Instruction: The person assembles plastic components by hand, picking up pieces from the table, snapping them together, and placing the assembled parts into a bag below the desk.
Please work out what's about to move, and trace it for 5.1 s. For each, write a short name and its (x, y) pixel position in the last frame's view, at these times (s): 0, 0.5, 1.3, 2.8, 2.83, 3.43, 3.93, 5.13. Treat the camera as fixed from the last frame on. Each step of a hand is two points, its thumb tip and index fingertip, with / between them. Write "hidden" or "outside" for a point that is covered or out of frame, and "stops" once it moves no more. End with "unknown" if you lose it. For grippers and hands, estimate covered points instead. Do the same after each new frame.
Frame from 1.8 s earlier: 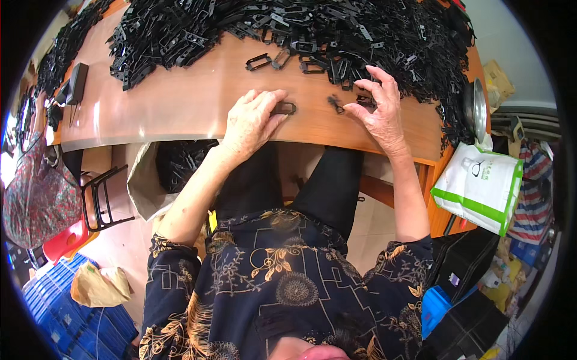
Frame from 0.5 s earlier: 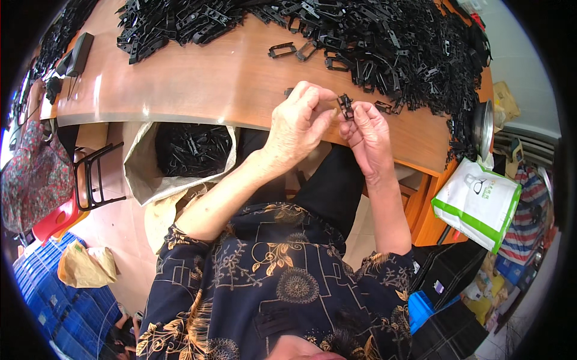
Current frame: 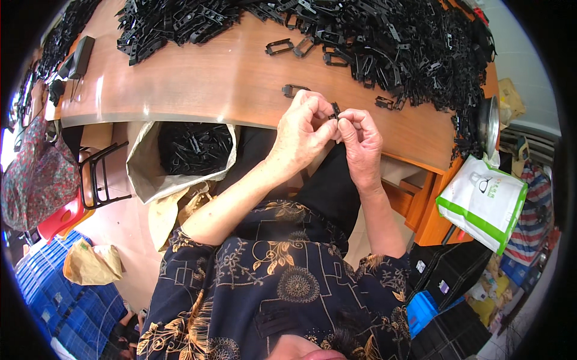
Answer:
black plastic oblong frame: (295, 91) (295, 91) (298, 94) (306, 127) (304, 125) (295, 106) (285, 115) (296, 136)
small black plastic clip insert: (336, 112) (339, 123) (339, 102) (310, 128) (309, 126) (296, 107) (290, 117) (309, 139)
flat black plastic lever: hidden hidden hidden (208, 32) (208, 32) (198, 37) (265, 114) (299, 132)
left hand: (334, 123)/(329, 112) (335, 126)/(330, 124) (295, 102)/(297, 83) (298, 132)/(290, 126) (297, 130)/(288, 124) (202, 44)/(190, 37) (265, 129)/(257, 106) (313, 140)/(304, 104)
right hand: (340, 122)/(340, 117) (344, 126)/(348, 125) (348, 104)/(349, 101) (313, 131)/(308, 119) (310, 129)/(305, 116) (302, 106)/(296, 96) (299, 119)/(292, 109) (317, 140)/(319, 129)

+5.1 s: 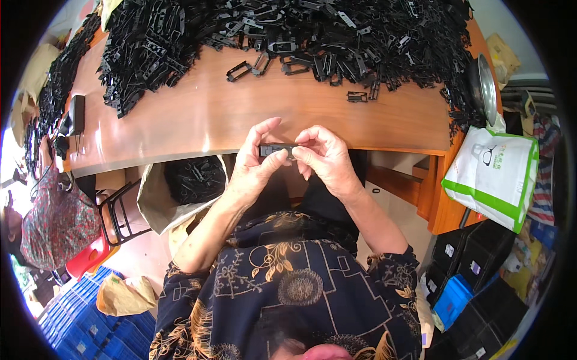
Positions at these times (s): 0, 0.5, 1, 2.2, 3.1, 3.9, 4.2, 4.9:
black plastic oblong frame: (238, 71) (238, 71) (270, 115) (270, 121) (264, 139) (217, 174) (178, 194) hidden
small black plastic clip insert: (357, 96) (356, 96) (278, 112) (274, 121) (267, 142) (222, 171) hidden hidden
flat black plastic lever: hidden hidden hidden (180, 77) (257, 138) (212, 174) (176, 194) hidden
black plastic oblong frame: (261, 64) (261, 64) (261, 64) (261, 64) (261, 64) (261, 64) (261, 64) (251, 74)
left hand: (288, 154)/(276, 120) (231, 84)/(223, 76) (268, 125)/(267, 107) (183, 84)/(176, 76) (250, 125)/(261, 130) (230, 179)/(229, 176) (184, 192)/(177, 184) (253, 79)/(250, 67)
right hand: (294, 151)/(295, 140) (364, 109)/(358, 97) (295, 118)/(291, 113) (287, 123)/(278, 113) (278, 139)/(273, 130) (233, 173)/(233, 161) (314, 122)/(323, 106) (369, 106)/(373, 103)

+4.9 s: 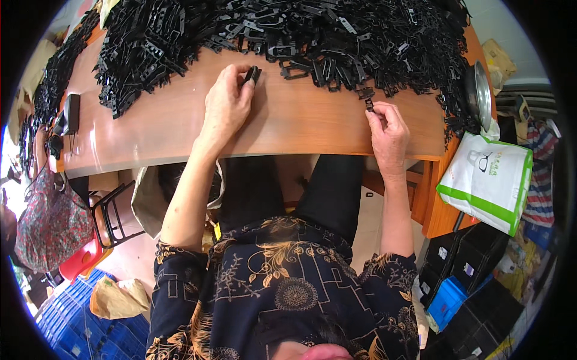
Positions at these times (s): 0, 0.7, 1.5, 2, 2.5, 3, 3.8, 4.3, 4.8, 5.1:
black plastic oblong frame: (252, 76) (279, 160) (270, 141) (278, 134) (274, 144) (279, 155) (284, 145) hidden hidden hidden
small black plastic clip insert: (369, 104) (281, 160) (270, 141) (278, 135) (278, 148) (284, 158) (292, 145) hidden hidden hidden
flat black plastic lever: hidden hidden hidden (201, 60) (269, 138) (275, 153) (279, 145) hidden hidden hidden
left hand: (253, 82)/(251, 70) (266, 143)/(294, 143) (195, 86)/(193, 75) (197, 73)/(195, 61) (261, 123)/(277, 131) (277, 140)/(284, 141) (300, 152)/(284, 112) (171, 96)/(173, 100) (154, 82)/(151, 72) (161, 82)/(155, 73)
right hand: (368, 112)/(372, 110) (302, 163)/(290, 159) (286, 147)/(273, 135) (292, 139)/(283, 126) (293, 151)/(288, 142) (295, 157)/(292, 150) (302, 145)/(304, 139) (368, 101)/(371, 88) (377, 102)/(374, 95) (382, 111)/(383, 109)

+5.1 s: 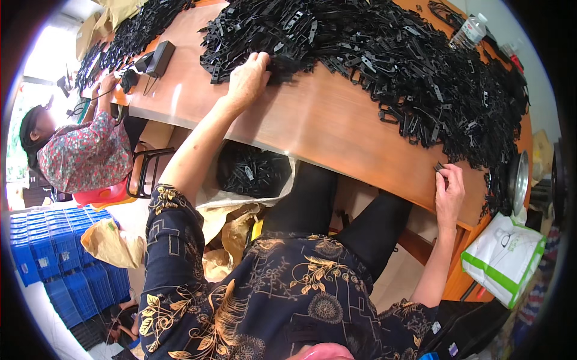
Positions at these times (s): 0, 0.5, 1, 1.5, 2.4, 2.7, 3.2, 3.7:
small black plastic clip insert: (439, 167) (441, 167) (401, 170) (413, 164) (397, 161) (385, 171) (380, 182) (387, 173)
flat black plastic lever: hidden (306, 73) (378, 177) (363, 140) stops
flat black plastic lever: hidden hidden (342, 188) (343, 178) (346, 161) (345, 180) (343, 198) hidden
black plastic oblong frame: (389, 116) (389, 116) (389, 116) (389, 116) (387, 149) (380, 170) (377, 181) (384, 173)
left hand: (267, 73)/(265, 63) (308, 74)/(304, 64) (375, 164)/(374, 174) (359, 142)/(354, 132) (381, 134)/(378, 144) (381, 153)/(379, 164) (378, 165)/(378, 173) (347, 140)/(344, 129)
right hand: (441, 173)/(443, 172) (442, 175)/(443, 172) (406, 179)/(407, 176) (414, 173)/(415, 170) (400, 170)/(405, 166) (389, 179)/(391, 176) (385, 190)/(386, 181) (390, 178)/(391, 168)

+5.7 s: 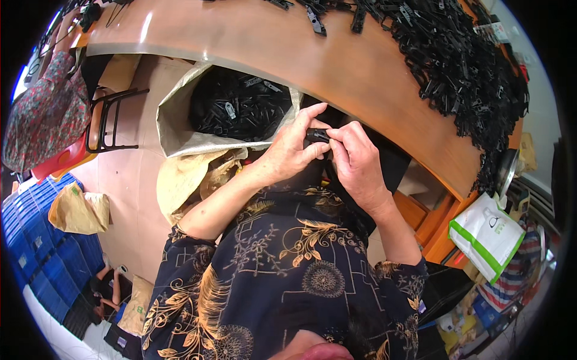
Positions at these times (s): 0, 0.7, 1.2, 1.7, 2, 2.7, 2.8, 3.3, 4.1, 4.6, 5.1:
small black plastic clip insert: (322, 136) (277, 128) hidden hidden hidden hidden hidden hidden hidden hidden hidden
flat black plastic lever: (315, 135) (273, 127) hidden hidden hidden hidden hidden hidden hidden hidden hidden
black plastic oblong frame: (317, 136) (270, 129) hidden hidden hidden hidden hidden hidden hidden hidden hidden
black plastic oblong frame: hidden hidden (412, 72) (411, 68) (411, 65) (399, 90) (389, 90) (374, 93) (340, 126) (377, 126) (392, 100)
small black plastic clip insert: hidden hidden hidden (455, 136) (455, 138) (403, 96) (391, 93) (379, 92) (347, 127) (380, 128) (395, 107)
flat black plastic lever: hidden hidden hidden hidden hidden hidden hidden hidden hidden (346, 5) (388, 91)
left hand: (325, 144)/(322, 103) (276, 132)/(266, 97) (318, 82)/(321, 80) (405, 73)/(414, 71) (405, 70)/(411, 60) (393, 87)/(398, 83) (389, 90)/(390, 81) (371, 95)/(372, 89) (344, 138)/(344, 116) (329, 30)/(338, 22) (380, 78)/(379, 84)
right hand: (334, 142)/(332, 136) (308, 141)/(313, 129) (457, 138)/(462, 138) (459, 138)/(459, 138) (459, 138)/(455, 137) (406, 101)/(405, 98) (398, 98)/(398, 93) (375, 100)/(372, 94) (352, 131)/(345, 118) (387, 129)/(380, 120) (401, 109)/(396, 101)

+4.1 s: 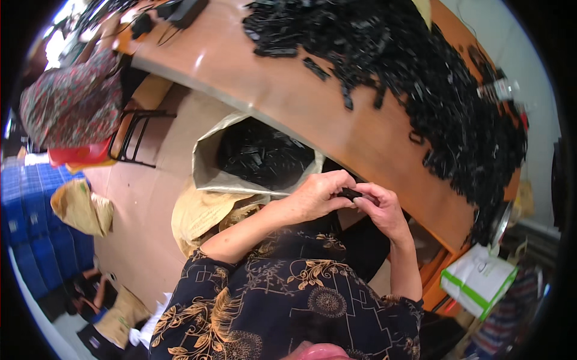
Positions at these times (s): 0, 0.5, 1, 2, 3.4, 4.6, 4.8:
black plastic oblong frame: (349, 193) (380, 196) (395, 177) (394, 203) hidden hidden hidden
small black plastic clip insert: (354, 195) (382, 198) (396, 182) (398, 206) hidden hidden hidden
flat black plastic lever: hidden (371, 86) (392, 169) (391, 200) hidden hidden hidden
black plastic oblong frame: (417, 137) (417, 137) (417, 137) (417, 137) (416, 183) (367, 188) (362, 188)
small black plastic clip insert: hidden hidden hidden hidden (423, 194) (369, 192) (363, 190)
left hand: (351, 204)/(353, 186) (353, 108)/(361, 102) (387, 158)/(385, 163) (400, 211)/(403, 179) (420, 198)/(421, 174) (361, 190)/(355, 181) (314, 160)/(313, 155)
right hand: (358, 198)/(354, 187) (388, 199)/(384, 190) (401, 183)/(398, 177) (404, 208)/(408, 199) (425, 196)/(424, 195) (370, 203)/(374, 190) (364, 193)/(363, 180)

